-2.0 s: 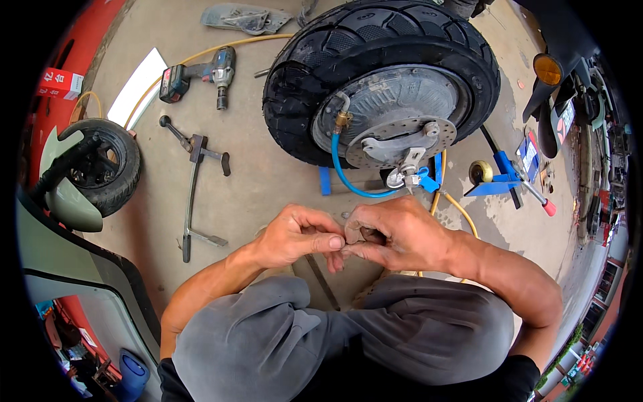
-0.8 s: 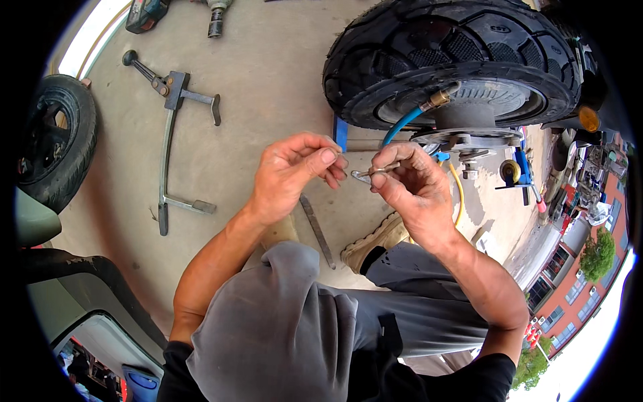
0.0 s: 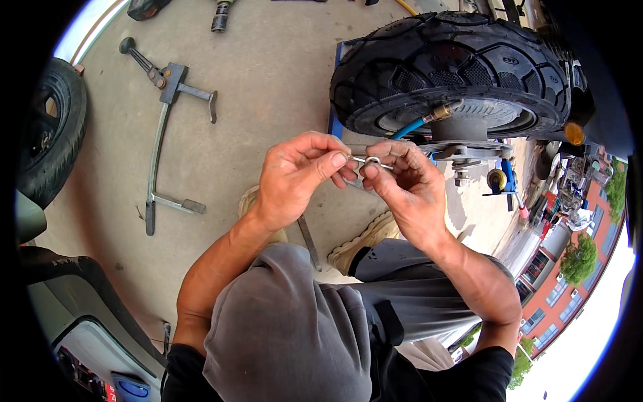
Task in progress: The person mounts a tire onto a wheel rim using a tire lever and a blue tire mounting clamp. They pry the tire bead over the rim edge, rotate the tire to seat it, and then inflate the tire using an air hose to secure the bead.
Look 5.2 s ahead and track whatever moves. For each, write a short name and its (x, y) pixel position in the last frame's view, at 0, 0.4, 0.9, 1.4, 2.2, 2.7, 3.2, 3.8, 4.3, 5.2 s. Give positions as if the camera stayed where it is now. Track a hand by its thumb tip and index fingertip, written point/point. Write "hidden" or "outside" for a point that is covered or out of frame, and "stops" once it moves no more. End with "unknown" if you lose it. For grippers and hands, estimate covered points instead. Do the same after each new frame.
blue inflator hose with pressure gauge: (405, 131) (405, 131) (405, 131) (405, 131) (419, 193) (410, 199) (329, 193) (358, 195) stops
small metal valve core tool: (374, 163) (377, 165) (372, 169) (379, 182) (433, 249) (434, 240) (376, 187) (402, 100) (401, 104) (400, 110)
tiny metal valve core: (355, 158) (357, 159) (356, 162) (360, 180) (414, 252) (417, 244) (359, 182) hidden hidden hidden
left hand: (339, 156)/(346, 149) (343, 158)/(348, 150) (343, 161)/(347, 154) (350, 183)/(353, 173) (411, 114)/(410, 124) (401, 114)/(405, 131) (283, 159)/(279, 146) (381, 134)/(408, 114) (444, 112)/(444, 97) (414, 122)/(410, 99)
right hand: (368, 172)/(370, 152) (373, 174)/(373, 156) (368, 178)/(366, 156) (368, 191)/(364, 177) (428, 259)/(424, 248) (428, 251)/(424, 242) (374, 190)/(365, 183) (415, 111)/(394, 92) (414, 107)/(392, 89) (408, 119)/(402, 94)

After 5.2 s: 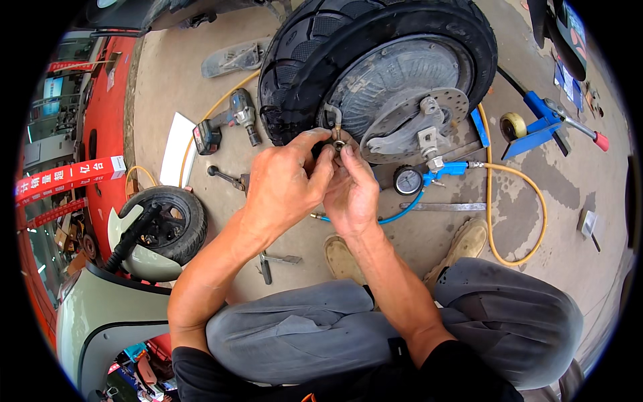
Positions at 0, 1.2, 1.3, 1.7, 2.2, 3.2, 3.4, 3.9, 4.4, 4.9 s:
left hand: (327, 153)/(324, 136) (334, 146)/(327, 135) (334, 143)/(327, 133) (331, 144)/(326, 133) (341, 132)/(338, 134) (343, 135)/(343, 144) (342, 133)/(341, 142) (342, 135)/(340, 147) (343, 133)/(340, 142) (341, 134)/(339, 139)
right hand: (350, 145)/(333, 132) (344, 149)/(336, 137) (346, 150)/(337, 137) (348, 146)/(332, 138) (347, 145)/(333, 141) (350, 153)/(329, 157) (351, 153)/(331, 150) (350, 157)/(328, 159) (348, 156)/(334, 146) (349, 157)/(328, 155)

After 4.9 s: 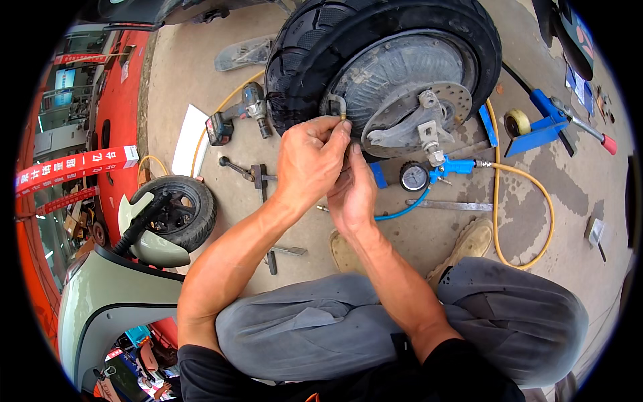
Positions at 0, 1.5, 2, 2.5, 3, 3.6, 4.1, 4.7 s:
black scooter tire on hub-motor rim: (385, 74) (385, 74) (385, 74) (389, 71) (389, 70) (389, 64) (391, 59) (387, 81)
small metal valve core tool: hidden hidden hidden (342, 149) (337, 132) (361, 94) (371, 83) (393, 74)
left hand: (346, 127)/(345, 132) (343, 128)/(342, 128) (337, 131)/(336, 124) (333, 132)/(344, 106) (340, 105)/(338, 96) (353, 83)/(359, 66) (359, 72)/(352, 63) (392, 48)/(417, 36)
right hand: (354, 149)/(334, 147) (350, 144)/(333, 135) (347, 137)/(331, 143) (351, 139)/(336, 146) (348, 134)/(330, 139) (375, 88)/(361, 101) (380, 77)/(359, 79) (404, 76)/(383, 53)

